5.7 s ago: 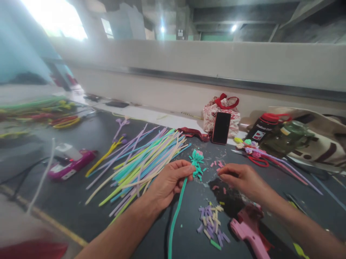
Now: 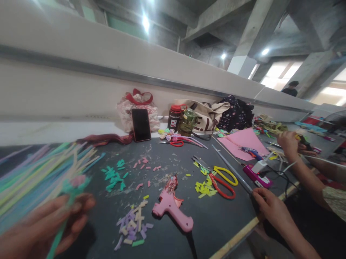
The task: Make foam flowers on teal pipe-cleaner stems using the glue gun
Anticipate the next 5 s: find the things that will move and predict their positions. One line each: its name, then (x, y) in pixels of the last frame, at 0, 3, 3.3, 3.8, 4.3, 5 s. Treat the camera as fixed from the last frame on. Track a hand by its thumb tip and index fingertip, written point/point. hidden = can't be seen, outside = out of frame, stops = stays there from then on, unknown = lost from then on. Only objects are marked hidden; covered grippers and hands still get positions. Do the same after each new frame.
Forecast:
teal and pink foam flower on a teal pipe-cleaner stem: hidden (98, 196) (98, 196) (98, 197) (93, 192) (82, 189)
long translucent glue stick: (234, 171) hidden (210, 146) (183, 146) (180, 147) (174, 148)

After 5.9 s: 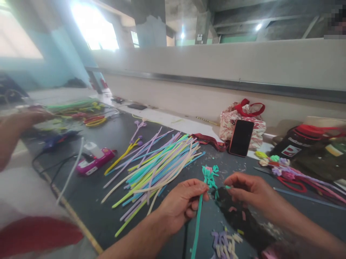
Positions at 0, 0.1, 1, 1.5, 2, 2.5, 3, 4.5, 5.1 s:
teal and pink foam flower on a teal pipe-cleaner stem: (207, 181) (207, 180) (208, 177) (211, 183) (215, 192) (221, 201) (233, 222) (230, 217) (225, 208)
left hand: (207, 186)/(204, 192) (208, 186)/(204, 192) (208, 185)/(208, 187) (210, 192)/(206, 194) (215, 198)/(210, 197) (217, 207)/(214, 205) (228, 225)/(227, 226) (226, 220)/(221, 226) (223, 214)/(220, 222)
right hand: (228, 190)/(227, 191) (229, 192)/(227, 192) (232, 192)/(232, 196) (233, 186)/(227, 186) (242, 218)/(234, 221) outside/(248, 258) (246, 244)/(237, 206) (234, 233)/(223, 209) (237, 226)/(228, 195)

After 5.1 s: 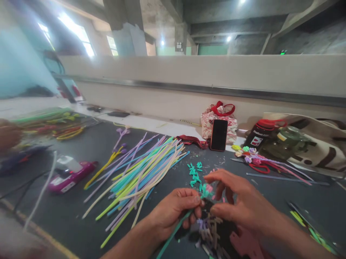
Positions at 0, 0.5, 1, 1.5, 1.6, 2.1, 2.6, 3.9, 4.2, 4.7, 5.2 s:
teal and pink foam flower on a teal pipe-cleaner stem: (204, 195) (204, 196) (205, 199) (201, 195) (202, 194) (205, 197) (205, 198) (196, 184) (203, 191) (201, 190) (205, 193)
left hand: (202, 200)/(200, 208) (200, 203)/(198, 210) (199, 207)/(196, 211) (201, 196)/(197, 203) (201, 195)/(195, 206) (203, 200)/(196, 210) (205, 201)/(197, 211) (197, 190)/(195, 194) (202, 194)/(198, 196) (202, 195)/(198, 197) (201, 197)/(199, 201)
right hand: (213, 207)/(204, 183) (210, 209)/(198, 186) (202, 207)/(198, 200) (212, 211)/(198, 183) (217, 211)/(201, 180) (208, 204)/(199, 195) (208, 206)/(199, 192) (218, 195)/(212, 199) (208, 197)/(205, 181) (204, 189)/(199, 182) (207, 201)/(201, 183)

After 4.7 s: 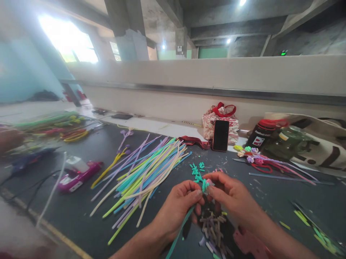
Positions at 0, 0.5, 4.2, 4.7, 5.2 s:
teal and pink foam flower on a teal pipe-cleaner stem: (204, 189) (208, 191) hidden hidden (236, 150)
scissors with red and yellow handles: (319, 229) (319, 229) hidden hidden (271, 177)
left hand: (205, 192)/(201, 195) (204, 195)/(203, 199) (224, 166)/(225, 162) unknown
right hand: (207, 187)/(202, 181) (210, 198)/(204, 181) unknown

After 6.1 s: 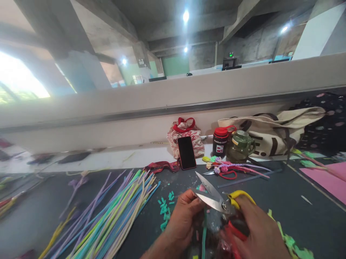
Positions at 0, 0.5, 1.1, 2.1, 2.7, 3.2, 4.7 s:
teal and pink foam flower on a teal pipe-cleaner stem: (203, 194) (198, 193) (200, 190) (200, 192) (197, 188) (196, 186) (202, 196)
scissors with red and yellow handles: (226, 207) (227, 208) (225, 207) (224, 207) (242, 202) hidden (228, 208)
left hand: (210, 198)/(209, 199) (200, 195)/(198, 200) (194, 198)/(197, 205) (195, 198)/(198, 208) (195, 191)/(196, 199) (195, 190)/(196, 201) (204, 198)/(204, 209)
right hand: (226, 224)/(232, 210) (228, 225)/(234, 210) (228, 227)/(230, 210) (227, 229)/(227, 211) (236, 222)/(232, 209) unknown

